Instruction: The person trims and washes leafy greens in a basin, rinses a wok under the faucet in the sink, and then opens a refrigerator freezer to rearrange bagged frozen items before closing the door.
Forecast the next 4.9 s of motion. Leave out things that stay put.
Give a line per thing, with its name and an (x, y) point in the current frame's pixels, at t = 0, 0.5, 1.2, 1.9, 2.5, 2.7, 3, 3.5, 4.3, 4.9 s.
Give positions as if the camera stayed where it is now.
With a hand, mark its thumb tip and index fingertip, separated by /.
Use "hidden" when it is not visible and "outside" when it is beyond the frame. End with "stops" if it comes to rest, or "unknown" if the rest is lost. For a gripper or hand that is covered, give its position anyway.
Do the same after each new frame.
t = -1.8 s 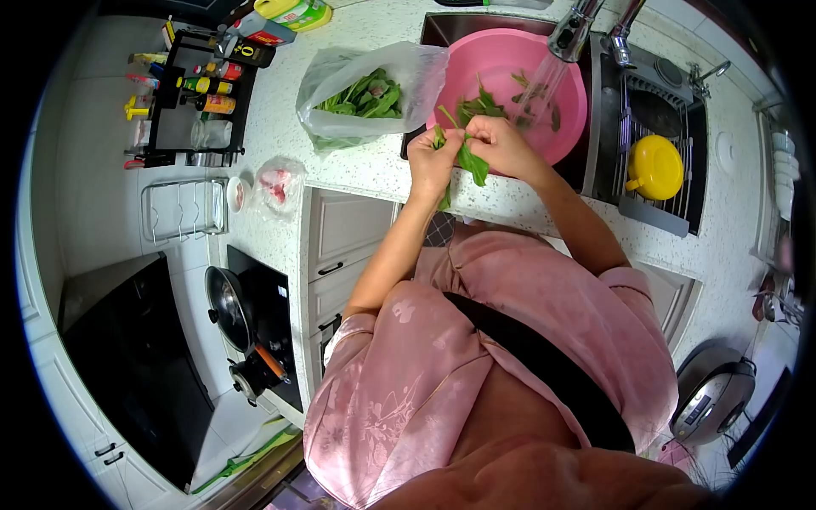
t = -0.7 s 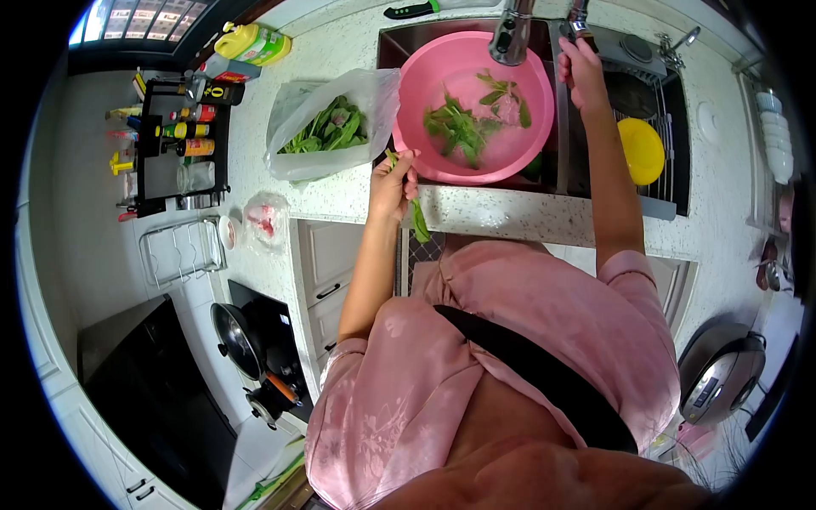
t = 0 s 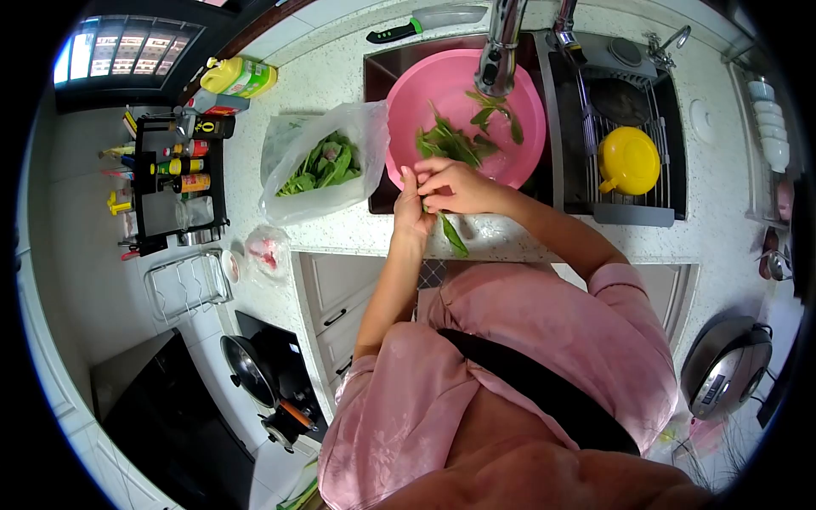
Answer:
leafy green sprig: (444, 223) (424, 228) (427, 240) (444, 235) (428, 249) (432, 244) (443, 228) (477, 215) (462, 215) (454, 218)
left hand: (402, 167)/(424, 174) (401, 172)/(409, 192) (403, 184)/(410, 205) (420, 175)/(427, 194) (399, 195)/(406, 211) (406, 188)/(411, 204) (415, 171)/(424, 185) (451, 150)/(468, 162) (435, 157)/(442, 165) (429, 164)/(436, 170)
right hand: (433, 198)/(426, 193) (476, 124)/(477, 120) (488, 111)/(489, 104) (487, 104)/(486, 100) (482, 137)/(479, 137) (489, 135)/(483, 136) (464, 135)/(459, 132) (467, 167)/(459, 164) (563, 140)/(564, 130) (577, 128)/(593, 120)

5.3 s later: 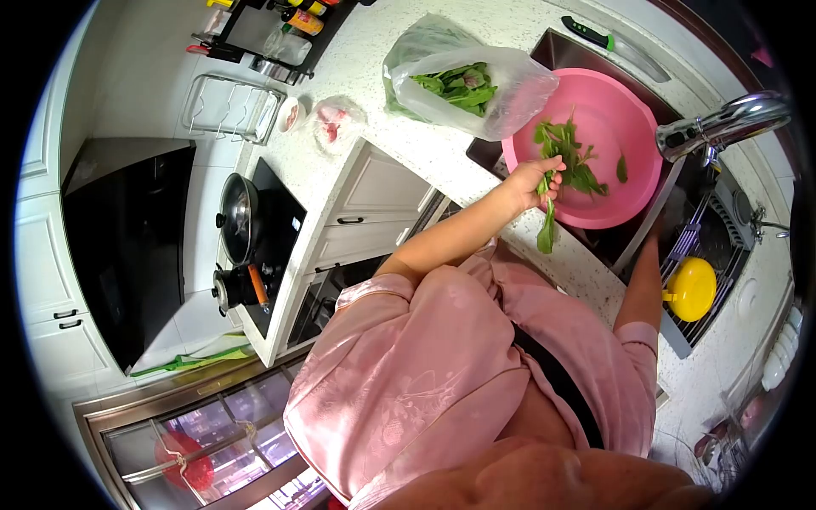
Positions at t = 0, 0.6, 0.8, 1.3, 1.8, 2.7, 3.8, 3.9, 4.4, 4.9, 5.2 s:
small clear plastic bag: hidden (665, 231) (681, 237) (659, 248) (650, 238) (670, 227) (667, 233) stops
leafy green sprig: (548, 217) (573, 228) (595, 243) (607, 239) (638, 201) (641, 214) (633, 241) (642, 246) (651, 269) hidden hidden
left hand: (559, 157)/(560, 168) (596, 175)/(595, 184) (628, 197)/(624, 204) (649, 235)/(640, 242) (649, 204)/(642, 207) (683, 209)/(676, 213) (658, 195)/(655, 205) (665, 201)/(663, 212) (659, 263)/(654, 265) (672, 221)/(661, 232) (669, 212)/(663, 230)
right hand: (646, 200)/(652, 201) (659, 243)/(666, 242) (679, 252)/(684, 248) (605, 258)/(604, 245) (654, 275)/(657, 268) (635, 248)/(645, 234) (647, 251)/(642, 253) (641, 256)/(639, 255) (644, 277)/(659, 272) (659, 302)/(668, 299) (669, 293)/(673, 288)

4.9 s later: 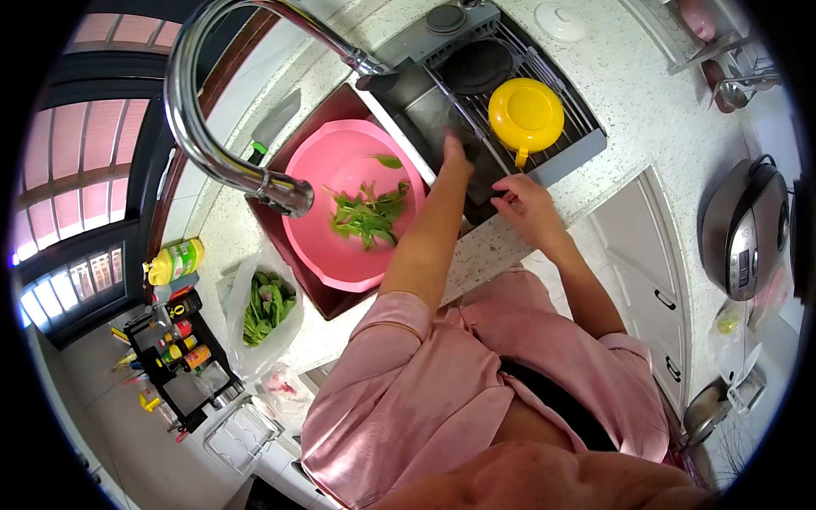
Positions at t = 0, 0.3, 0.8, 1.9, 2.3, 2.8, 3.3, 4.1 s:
translucent plastic bag of greens: (264, 307) (264, 307) (264, 307) (259, 312) (261, 325) (261, 319) stops
leafy green sprig: hidden hidden hidden hidden hidden hidden (259, 322) (314, 314)
left hand: (446, 123)/(461, 133) (434, 125)/(458, 131) (400, 153)/(442, 141) (264, 314)/(257, 307) (265, 346)/(242, 335) (260, 331)/(252, 330) (254, 330)/(255, 328) (290, 301)/(295, 307)
right hand: (500, 201)/(501, 187) (495, 183)/(492, 175) (452, 163)/(452, 145) (317, 297)/(311, 287) (269, 323)/(255, 315) (237, 325)/(225, 313) (251, 322)/(240, 320) (298, 302)/(304, 297)

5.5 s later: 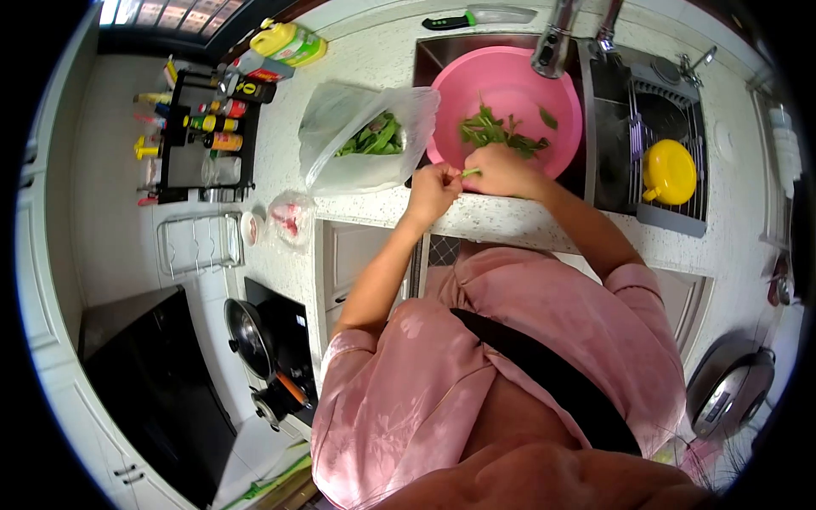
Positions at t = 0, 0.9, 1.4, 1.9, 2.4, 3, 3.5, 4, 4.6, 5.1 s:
leafy green sprig: hidden hidden hidden hidden hidden (406, 146) (477, 151) (486, 185) (494, 179) (498, 179)
left hand: (457, 180)/(458, 178) (503, 183)/(501, 177) (472, 172)/(468, 169) (341, 130)/(337, 113) (352, 126)/(352, 117) (409, 156)/(400, 150) (444, 124)/(448, 119) (473, 144)/(473, 149) (473, 147)/(470, 156) (470, 142)/(472, 146)
right hand: (470, 179)/(476, 176) (509, 163)/(502, 172) (642, 140)/(627, 138) (606, 119)/(594, 117) (535, 146)/(533, 143) (419, 147)/(401, 133) (475, 142)/(467, 146) (483, 146)/(482, 146) (482, 157)/(490, 159) (482, 155)/(475, 165)

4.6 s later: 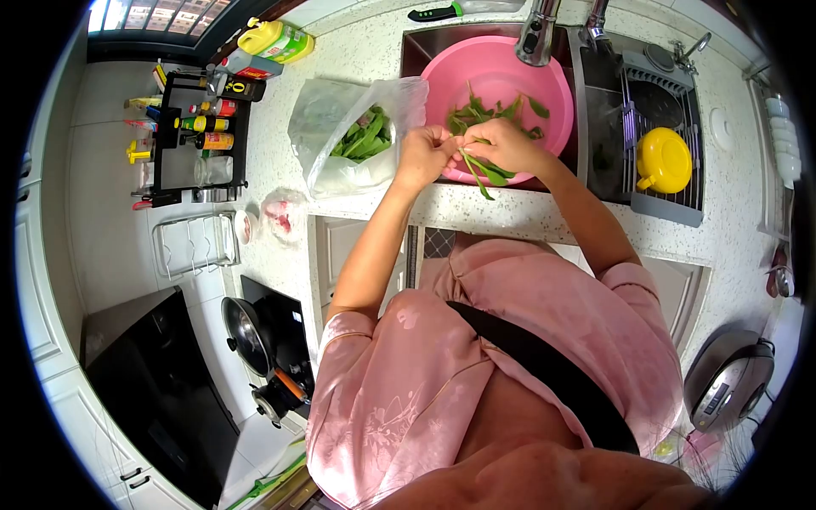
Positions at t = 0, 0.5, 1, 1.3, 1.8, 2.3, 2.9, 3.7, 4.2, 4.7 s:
leafy green sprig: (482, 171) (486, 171) (488, 172) (490, 174) (483, 133) hidden hidden hidden hidden hidden
leafy green sprig: hidden hidden hidden hidden hidden hidden hidden hidden (376, 136) (454, 150)
left hand: (460, 139)/(458, 148) (456, 134)/(458, 138) (454, 130)/(450, 138) (459, 137)/(458, 145) (440, 146)/(448, 151) (496, 164)/(499, 169) (332, 116)/(323, 100) (325, 125)/(320, 123) (366, 143)/(356, 146) (436, 153)/(433, 152)
right hand: (469, 149)/(477, 151) (469, 147)/(462, 158) (468, 149)/(466, 155) (473, 154)/(470, 157) (471, 103)/(465, 100) (545, 154)/(544, 150) (582, 126)/(587, 120) (521, 134)/(524, 127) (496, 149)/(497, 142) (447, 162)/(448, 155)

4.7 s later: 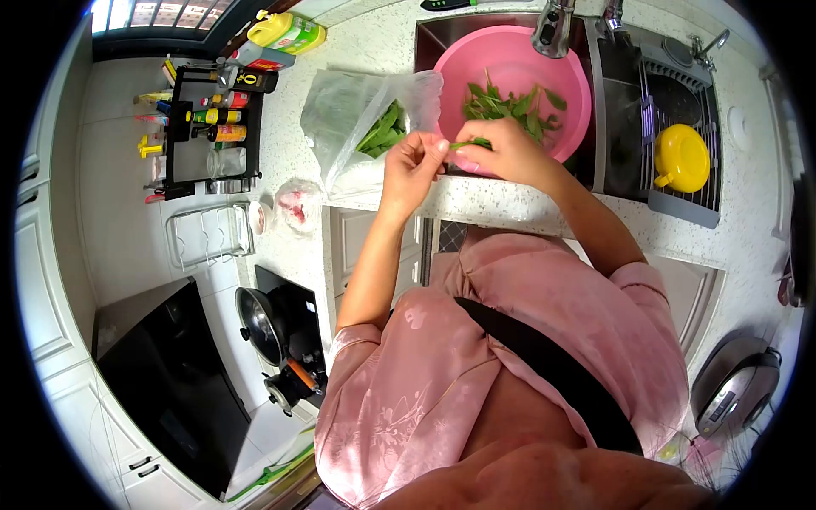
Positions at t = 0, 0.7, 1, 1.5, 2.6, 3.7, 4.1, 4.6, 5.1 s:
leafy green sprig: (469, 144) (512, 174) (500, 172) (505, 156) hidden hidden hidden hidden hidden
left hand: (450, 147)/(447, 145) (478, 140)/(473, 154) (476, 143)/(472, 155) (471, 139)/(466, 141) (467, 147)/(479, 166) (345, 136)/(343, 135) (350, 135)/(343, 135) (350, 127)/(354, 124) (359, 147)/(360, 138)
right hand: (461, 156)/(463, 149) (486, 152)/(489, 154) (485, 148)/(491, 150) (481, 143)/(485, 149) (492, 150)/(492, 139) (577, 124)/(583, 120) (547, 140)/(552, 132) (489, 149)/(495, 143) (490, 153)/(493, 147)

